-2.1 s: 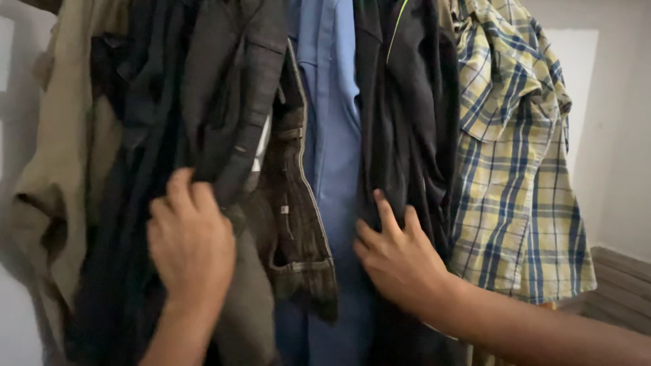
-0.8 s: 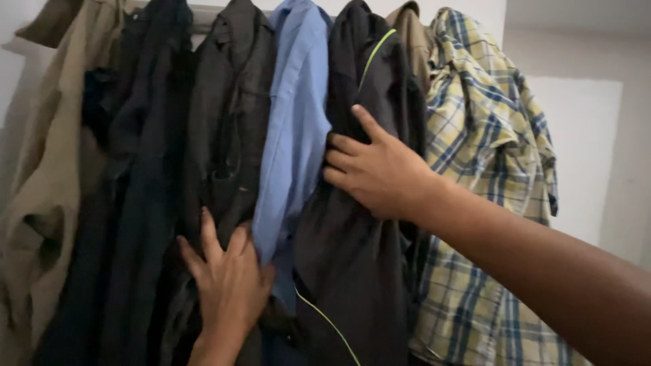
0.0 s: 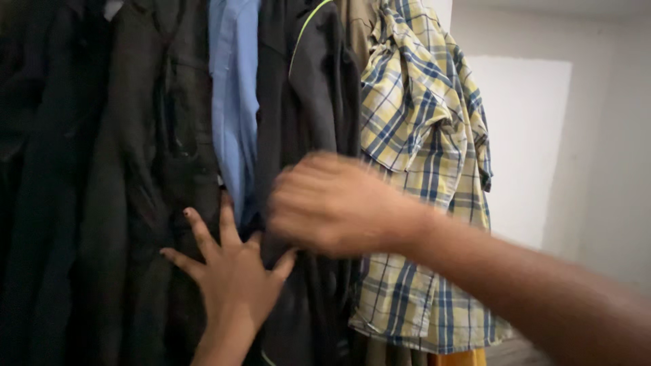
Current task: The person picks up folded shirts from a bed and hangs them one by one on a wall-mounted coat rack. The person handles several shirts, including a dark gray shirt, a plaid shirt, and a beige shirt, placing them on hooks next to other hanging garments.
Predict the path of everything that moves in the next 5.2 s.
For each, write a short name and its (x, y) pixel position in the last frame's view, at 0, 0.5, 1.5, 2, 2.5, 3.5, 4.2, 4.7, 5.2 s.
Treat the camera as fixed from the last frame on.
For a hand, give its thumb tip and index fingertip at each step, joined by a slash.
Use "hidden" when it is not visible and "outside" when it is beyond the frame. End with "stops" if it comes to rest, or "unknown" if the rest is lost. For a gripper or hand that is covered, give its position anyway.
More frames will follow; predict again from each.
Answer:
dark gray jeans: (148, 193) (141, 211) stops
black track pants with neon piping: (305, 203) (312, 209) (301, 199) (297, 208) (295, 189) (284, 186) (243, 204) (277, 199) (284, 223)
yellow and blue plaid shirt: (422, 183) (432, 195) (428, 190) (427, 193) (421, 181) (441, 164) (462, 193) (450, 183) (435, 189)
khaki trousers: (356, 30) (356, 30) (356, 30) (356, 30) (356, 30) (359, 219) (359, 222) (363, 239) (374, 299)
left hand: (290, 257)/(258, 239) (341, 188)/(337, 141) (325, 201)/(318, 186) (302, 215)/(312, 196) (316, 216)/(317, 203) (342, 192)/(342, 153) (224, 244)/(257, 185) (266, 253)/(285, 197) (290, 318)/(255, 272)
right hand: (302, 228)/(289, 211) (372, 165)/(356, 141) (362, 181)/(338, 168) (369, 230)/(375, 224) (355, 227)/(336, 224) (429, 317)/(425, 310) (352, 171)/(395, 137) (382, 200)/(391, 155) (284, 234)/(247, 219)

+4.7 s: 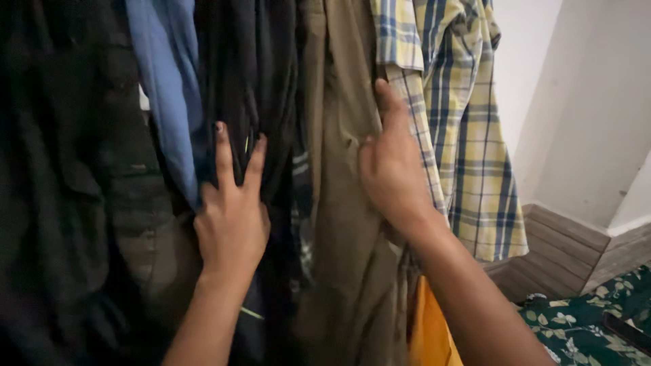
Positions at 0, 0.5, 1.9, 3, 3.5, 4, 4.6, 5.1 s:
dark gray jeans: (86, 142) (86, 142) (115, 247) (127, 275) (39, 299) (97, 254) (40, 214) (40, 214)
black track pants with neon piping: (249, 142) (258, 169) (270, 261) (270, 261) (270, 261) (278, 250) (272, 236) (272, 236)
yellow and blue plaid shirt: (453, 112) (463, 199) stops
khaki trousers: (351, 183) (379, 277) (379, 277) (379, 277) (379, 277) (379, 277) (379, 277) (349, 270)
bright yellow garment: (432, 325) (432, 325) (432, 325) (432, 325) (432, 325) (432, 325) (432, 325) (452, 330)
left hand: (242, 204)/(259, 140) (275, 272)/(231, 226) outside outside outside outside outside/(301, 338) (371, 298)/(338, 283)
right hand: (372, 137)/(384, 81) (260, 182)/(214, 167) outside outside outside outside/(285, 345) (458, 351)/(479, 306) (435, 271)/(438, 246)

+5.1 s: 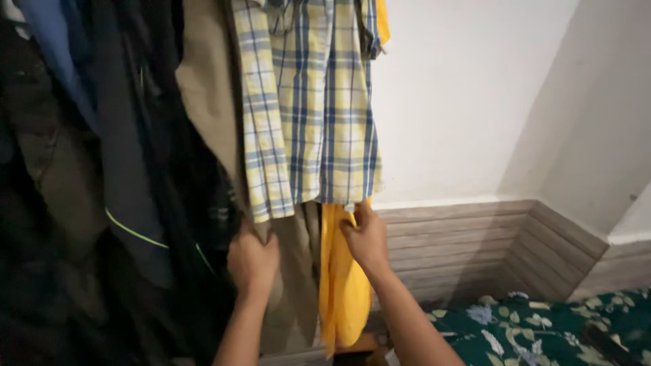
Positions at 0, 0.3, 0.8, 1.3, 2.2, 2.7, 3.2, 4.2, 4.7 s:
dark gray jeans: (20, 112) (20, 112) (20, 112) (20, 112) (20, 112) (20, 112) outside outside outside
black track pants with neon piping: (148, 142) (148, 142) (148, 142) (148, 142) (148, 142) (148, 162) (107, 154) stops
yellow and blue plaid shirt: (310, 97) (310, 97) (308, 112) (310, 100) stops
khaki trousers: (249, 203) (251, 226) (251, 234) (238, 213) (236, 184) stops
bright yellow garment: (344, 274) (388, 284) (339, 274) stops
left hand: (273, 234)/(245, 215) (264, 247)/(246, 241) (261, 262)/(244, 254) (254, 289)/(228, 268) (229, 256)/(155, 225) (210, 304)/(202, 282) (65, 261)/outside (1, 289)/outside (3, 350)/outside
right hand: (345, 222)/(358, 200) (391, 233)/(389, 220) (310, 207)/(284, 182) (287, 263)/(278, 259) (296, 319)/(298, 312) (187, 191)/(150, 185) (131, 335)/(136, 325) (5, 359)/outside outside

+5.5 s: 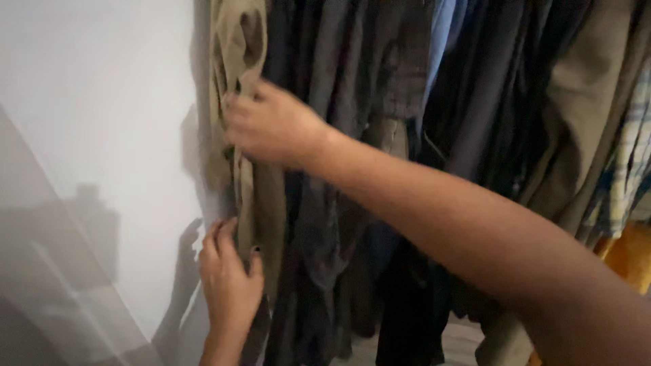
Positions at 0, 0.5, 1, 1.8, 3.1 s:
beige long-sleeved shirt: (239, 112) (236, 89) (236, 89) hidden hidden
left hand: (254, 255)/(230, 223) (263, 280)/(234, 235) (385, 268)/(371, 211) outside unknown
right hand: (248, 151)/(236, 137) (283, 273)/(271, 264) (443, 223)/(441, 184) outside unknown

